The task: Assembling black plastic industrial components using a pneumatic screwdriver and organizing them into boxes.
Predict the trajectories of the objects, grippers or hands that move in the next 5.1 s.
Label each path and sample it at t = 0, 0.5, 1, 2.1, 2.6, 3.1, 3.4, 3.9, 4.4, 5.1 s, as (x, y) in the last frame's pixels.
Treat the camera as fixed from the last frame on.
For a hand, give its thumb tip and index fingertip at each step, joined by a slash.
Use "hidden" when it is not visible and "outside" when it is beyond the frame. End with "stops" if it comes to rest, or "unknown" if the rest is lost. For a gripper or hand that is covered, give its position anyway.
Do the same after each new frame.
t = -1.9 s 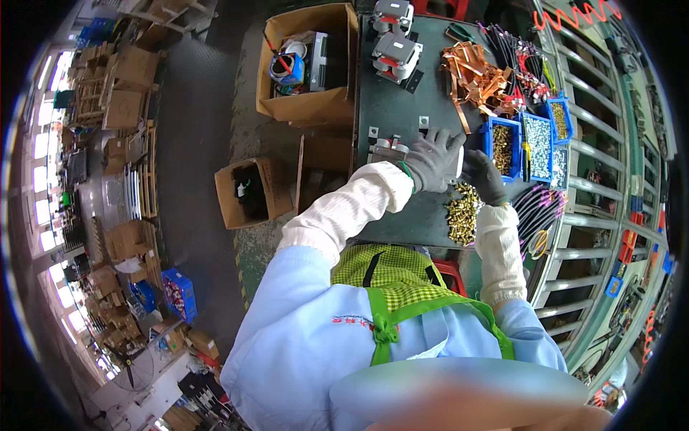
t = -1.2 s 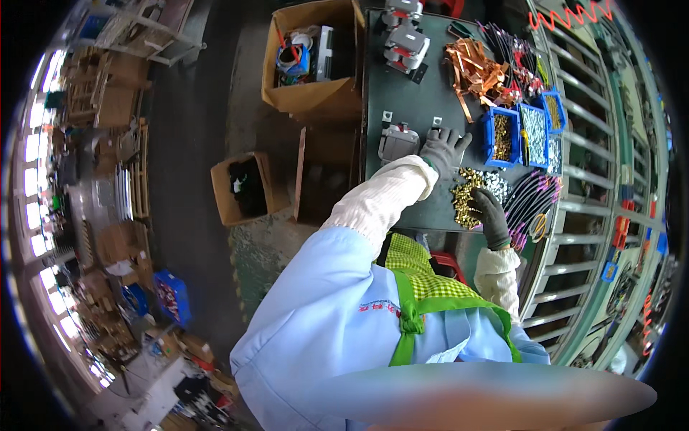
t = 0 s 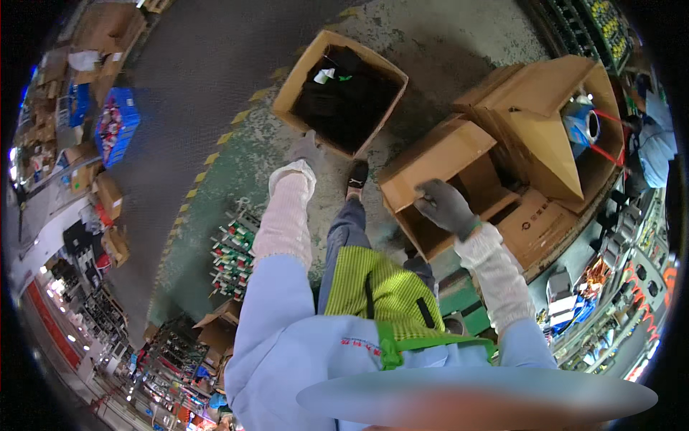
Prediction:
black slotted bracket: hidden hidden hidden (544, 345) (568, 346) (572, 314) stops
black slotted bracket: hidden hidden hidden (496, 268) (549, 349) (521, 309) (512, 304) hidden hidden (536, 322)
left hand: (321, 149)/(313, 136) (352, 132)/(351, 127) (321, 139)/(322, 132) (471, 288)/(475, 280) (545, 351)/(552, 354) (512, 311)/(522, 308) (501, 310)/(512, 296) (522, 357)/(528, 350) (484, 372)/(488, 364) (511, 340)/(522, 333)
right hand: (419, 203)/(421, 189) (383, 111)/(377, 103) (380, 108)/(378, 106) (525, 361)/(541, 359) (551, 357)/(560, 356) (556, 322)/(569, 320) (527, 345)/(534, 338) (414, 363)/(411, 359) (404, 382)/(400, 386) (431, 392)/(431, 396)

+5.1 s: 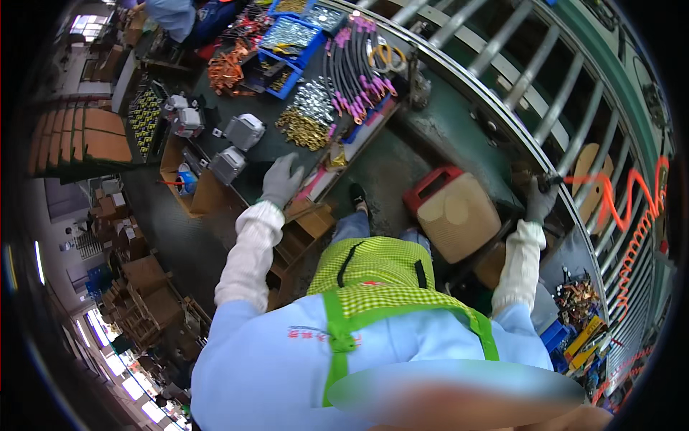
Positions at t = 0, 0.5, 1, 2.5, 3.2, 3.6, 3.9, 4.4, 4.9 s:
black slotted bracket: (266, 73) (266, 73) (266, 73) (266, 73) (266, 73) (266, 73) (288, 77) (256, 83) (221, 155)
pneumatic screwdriver with orange hose: (547, 183) (405, 170) (224, 146) (243, 79) (259, 64) (271, 41) (284, 17) (243, 24) (195, 119)
brass screw: hidden hidden hidden (266, 102) (259, 98) (228, 65) (235, 41) (203, 62) (176, 155)
left hand: (301, 169)/(295, 154) (307, 144)/(303, 129) (317, 140)/(316, 130) (255, 110)/(265, 105) (247, 102)/(255, 96) (241, 74)/(264, 74) (260, 49)/(253, 66) (228, 95)/(236, 96) (209, 173)/(209, 165)
right hand: (536, 177)/(546, 173) (390, 185)/(405, 126) (225, 164)/(218, 114) (247, 104)/(231, 63) (254, 87)/(247, 54) (261, 57)/(261, 23) (274, 33)/outside (235, 37)/(236, 1) (197, 136)/(183, 109)

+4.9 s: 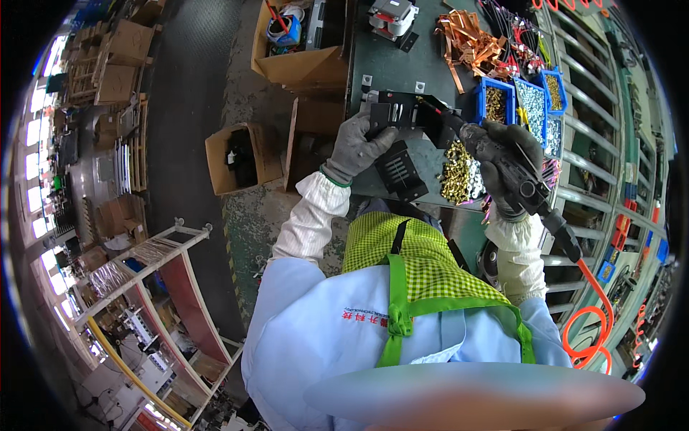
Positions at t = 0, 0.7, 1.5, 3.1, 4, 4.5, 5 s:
black slotted bracket: (407, 117) (387, 119) (386, 115) (392, 116) (381, 115) stops
pneumatic screwdriver with orange hose: (511, 172) (461, 151) (429, 136) (419, 181) (368, 189) (370, 188) (399, 179)
left hand: (393, 133)/(398, 121) (369, 129)/(376, 122) (373, 122)/(371, 116) (372, 139)/(378, 139) (359, 115)/(359, 117) (359, 112)/(361, 114) (331, 131)/(339, 127)
right hand: (483, 167)/(513, 129) (424, 136)/(442, 105) (392, 125)/(403, 98) (395, 173)/(404, 147) (349, 175)/(349, 153) (351, 171)/(350, 149) (375, 165)/(375, 139)

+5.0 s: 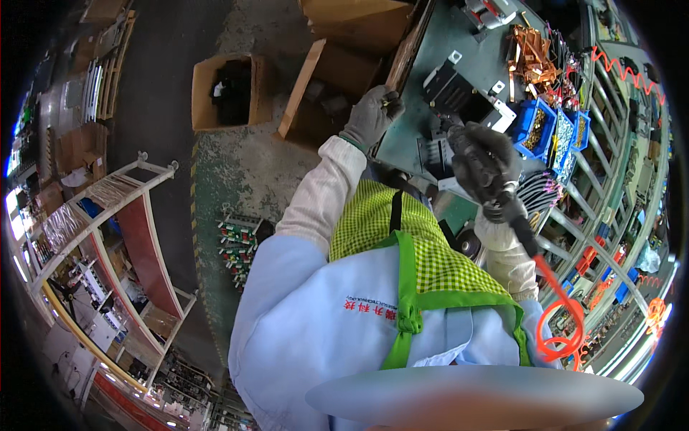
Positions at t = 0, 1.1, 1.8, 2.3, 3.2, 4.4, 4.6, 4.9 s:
pneumatic screwdriver with orange hose: (487, 178) (506, 202) (468, 194) (471, 186) (552, 219) (552, 184) (558, 172) (538, 147)
left hand: (384, 90)/(394, 88) (439, 120)/(447, 126) (437, 107)/(436, 116) (434, 108)/(433, 114) (468, 107)/(477, 106) (463, 80)/(474, 91) (459, 80)/(470, 87) (454, 79)/(461, 83)
right hand: (462, 153)/(472, 128) (485, 190)/(503, 164) (452, 172)/(465, 147) (454, 169)/(467, 146) (536, 196)/(559, 175) (533, 163)/(550, 143) (536, 149)/(553, 130) (509, 123)/(526, 105)

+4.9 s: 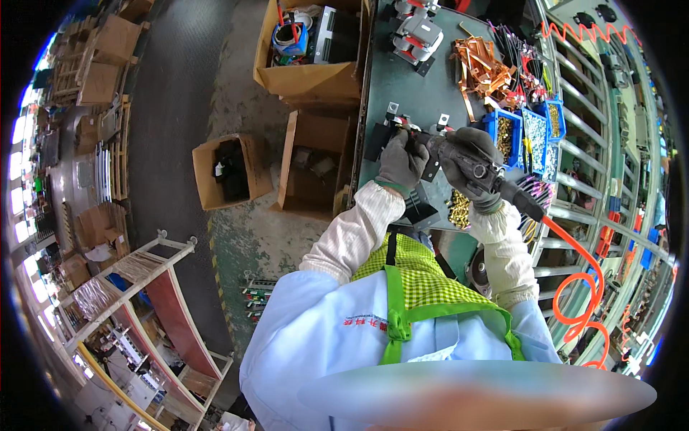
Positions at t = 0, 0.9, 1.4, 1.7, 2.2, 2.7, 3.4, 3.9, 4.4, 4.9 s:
gray metal transformer: (402, 124) (402, 124) (402, 124) (402, 124) (402, 124) (412, 137) (403, 133) (399, 128) (397, 98) (397, 100)
black slotted bracket: (393, 142) hidden hidden hidden (418, 149) (412, 154) (403, 145) (400, 135) (387, 127) (390, 128)
pneumatic screwdriver with orange hose: (481, 172) (389, 164) (390, 157) (405, 162) (481, 215) (473, 199) (460, 196) (537, 223) (548, 233) (555, 235)
left hand: (402, 126)/(409, 128) (370, 130)/(381, 127) (375, 137)/(376, 127) (382, 137)/(374, 118) (409, 164)/(421, 135) (421, 148)/(416, 112) (394, 139)/(381, 109) (382, 119)/(385, 100) (373, 124)/(368, 102) (448, 208)/(446, 183)
right hand: (444, 161)/(459, 135) (385, 164)/(388, 133) (385, 161)/(389, 130) (396, 169)/(402, 134) (454, 196)/(469, 175) (442, 178)/(458, 155) (428, 174)/(440, 154) (510, 202)/(537, 171) (531, 218)/(556, 197) (545, 223)/(566, 206)

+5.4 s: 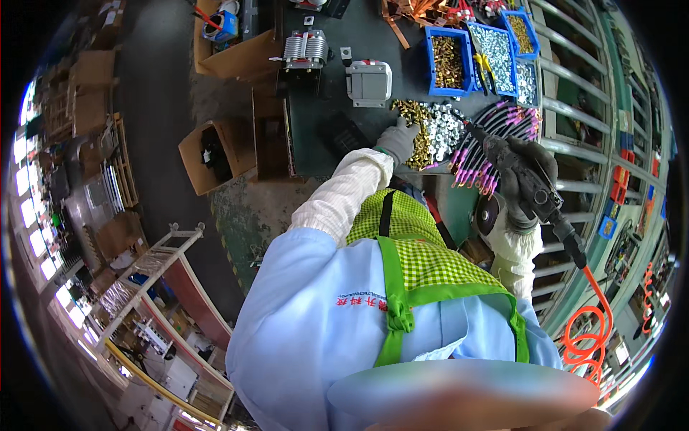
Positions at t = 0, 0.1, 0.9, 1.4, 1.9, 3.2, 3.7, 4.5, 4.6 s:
black slotted bracket: (342, 135) (342, 135) (342, 135) (342, 135) (342, 135) (374, 87) (381, 85) (377, 85) (374, 86)
pneumatic screwdriver with orange hose: (527, 183) (528, 180) (534, 183) (536, 191) (519, 188) (503, 106) (473, 106) (428, 114) (432, 104)
brass screw: hidden hidden hidden (421, 103) (404, 109) (383, 52) hidden hidden hidden
left hand: (412, 148)/(414, 131) (410, 144)/(412, 131) (412, 121)/(417, 120) (404, 101)/(414, 96) (390, 104)/(402, 111) (355, 83)/(344, 81) (360, 81)/(348, 82) stops
right hand: (505, 173)/(535, 144) (506, 173)/(534, 142) (511, 176)/(537, 142) (514, 194)/(543, 146) (493, 191)/(521, 143) (470, 98)/(499, 61) (432, 99)/(450, 63) (398, 99)/(406, 77) (393, 95)/(404, 72)

